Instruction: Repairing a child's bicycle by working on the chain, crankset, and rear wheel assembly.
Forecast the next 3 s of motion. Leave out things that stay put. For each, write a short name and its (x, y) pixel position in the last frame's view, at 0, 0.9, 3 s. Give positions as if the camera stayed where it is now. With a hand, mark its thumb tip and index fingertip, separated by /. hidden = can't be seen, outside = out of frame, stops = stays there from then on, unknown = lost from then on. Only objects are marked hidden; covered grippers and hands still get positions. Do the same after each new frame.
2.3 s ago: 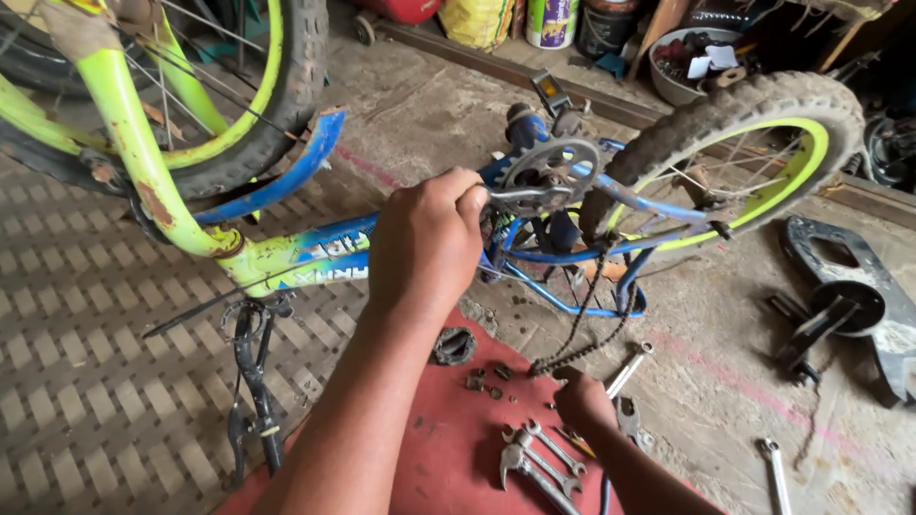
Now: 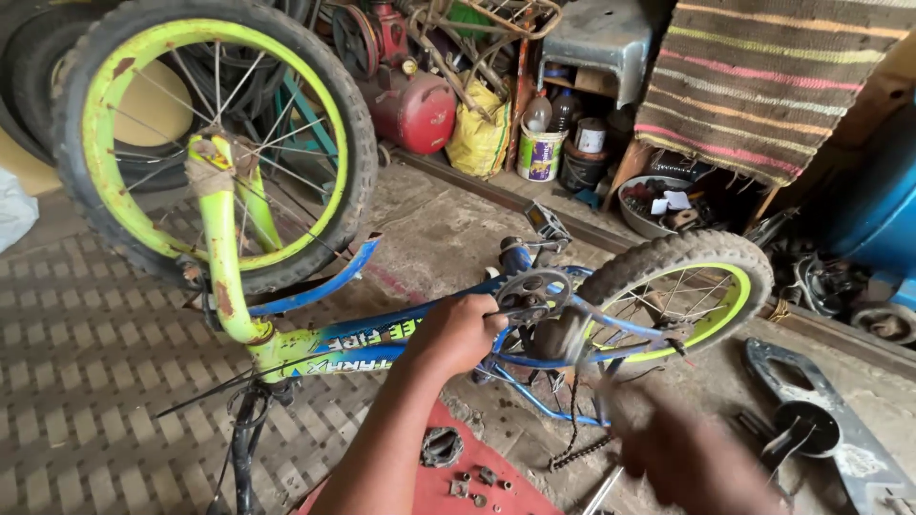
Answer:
claw hammer: hidden (619, 370) outside
chainring with crank arm: (532, 298) (530, 306) (429, 431)
left hand: (504, 317)/(491, 320) (502, 316)/(490, 321) (408, 437)/(400, 447)

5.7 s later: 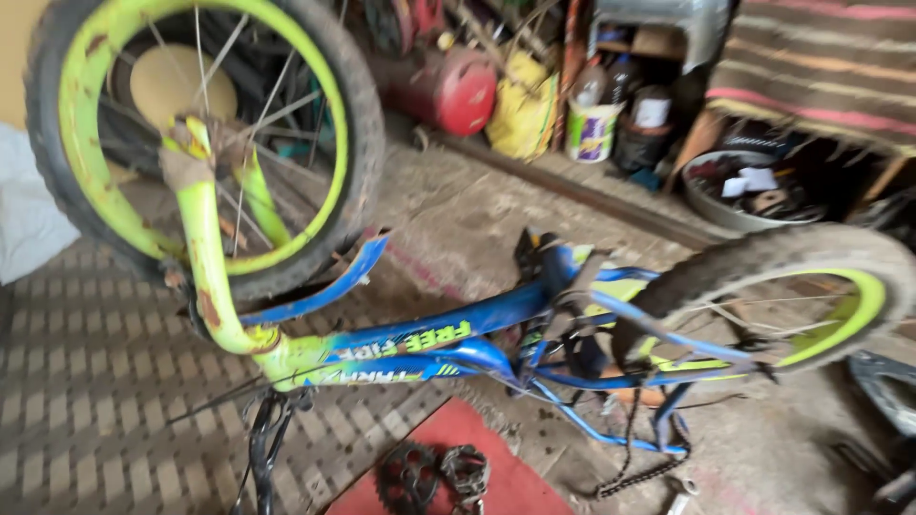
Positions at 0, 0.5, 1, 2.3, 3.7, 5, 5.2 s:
black pedal with crank arm: (527, 253) (527, 253) hidden (477, 235) (476, 215) stops

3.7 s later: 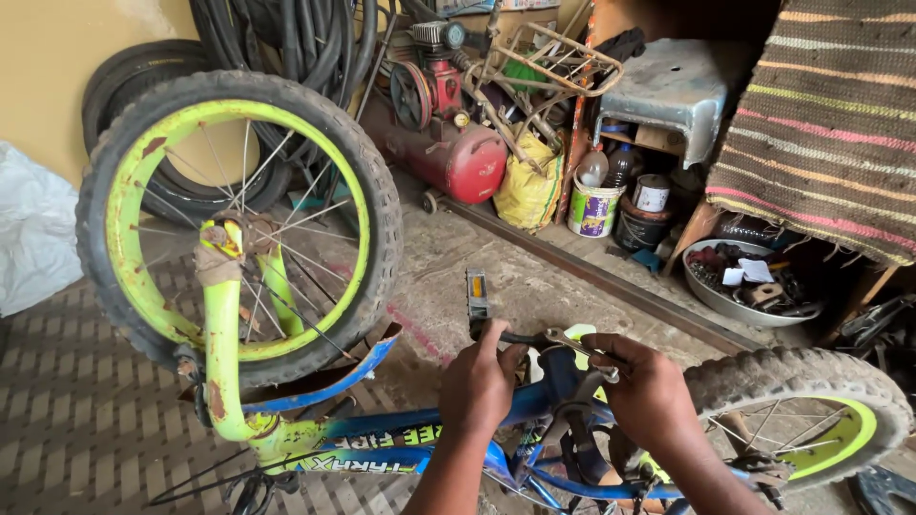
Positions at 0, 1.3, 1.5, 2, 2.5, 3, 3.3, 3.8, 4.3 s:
small steel spanner: (580, 351) (577, 346) (579, 347) (581, 345) (556, 319) (511, 365) (523, 338) (544, 331) (545, 334)
left hand: (518, 346)/(502, 327) (517, 347)/(504, 334) (517, 347)/(504, 336) (520, 347)/(508, 337) (519, 350)/(505, 340) (514, 359)/(510, 349) (519, 348)/(509, 332) stops
right hand: (609, 385)/(589, 342) (594, 334)/(590, 341) (595, 329)/(588, 338) (598, 321)/(593, 324) (521, 285)/(553, 288) (447, 340)/(445, 313) (527, 326)/(522, 325) (546, 336)/(546, 328) (554, 329)/(539, 325)

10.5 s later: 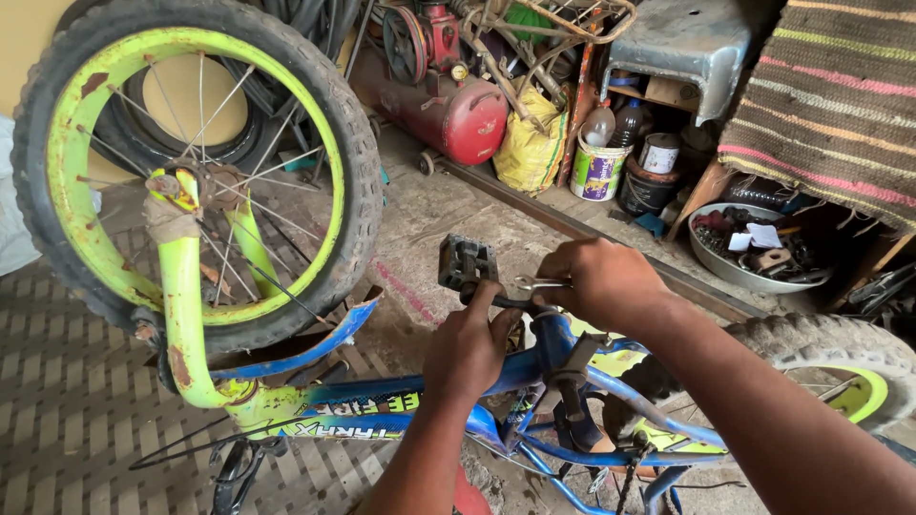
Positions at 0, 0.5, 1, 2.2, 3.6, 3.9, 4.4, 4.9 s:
small open-ended steel spanner: (550, 283) (552, 294) (583, 290) (581, 289) (577, 288) (578, 284) (586, 283) (587, 283)
right hand: (540, 300)/(539, 282) (548, 302)/(537, 289) (557, 301)/(560, 292) (558, 308)/(534, 290) (558, 311)/(530, 292) (558, 309)/(532, 292) (561, 306)/(537, 285) (563, 305)/(542, 290)

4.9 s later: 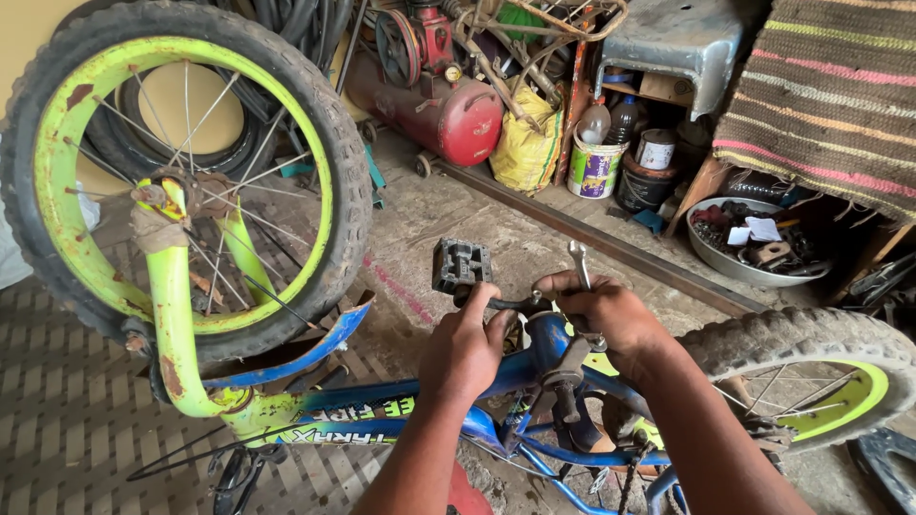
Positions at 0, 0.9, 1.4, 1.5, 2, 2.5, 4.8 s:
small open-ended steel spanner: (585, 280) (577, 281) (570, 279) (570, 280) (574, 252) (511, 274) hidden
right hand: (562, 304)/(540, 289) (542, 298)/(532, 291) (535, 293)/(527, 295) (537, 292)/(527, 296) (556, 261)/(553, 273) (528, 301)/(538, 287) unknown

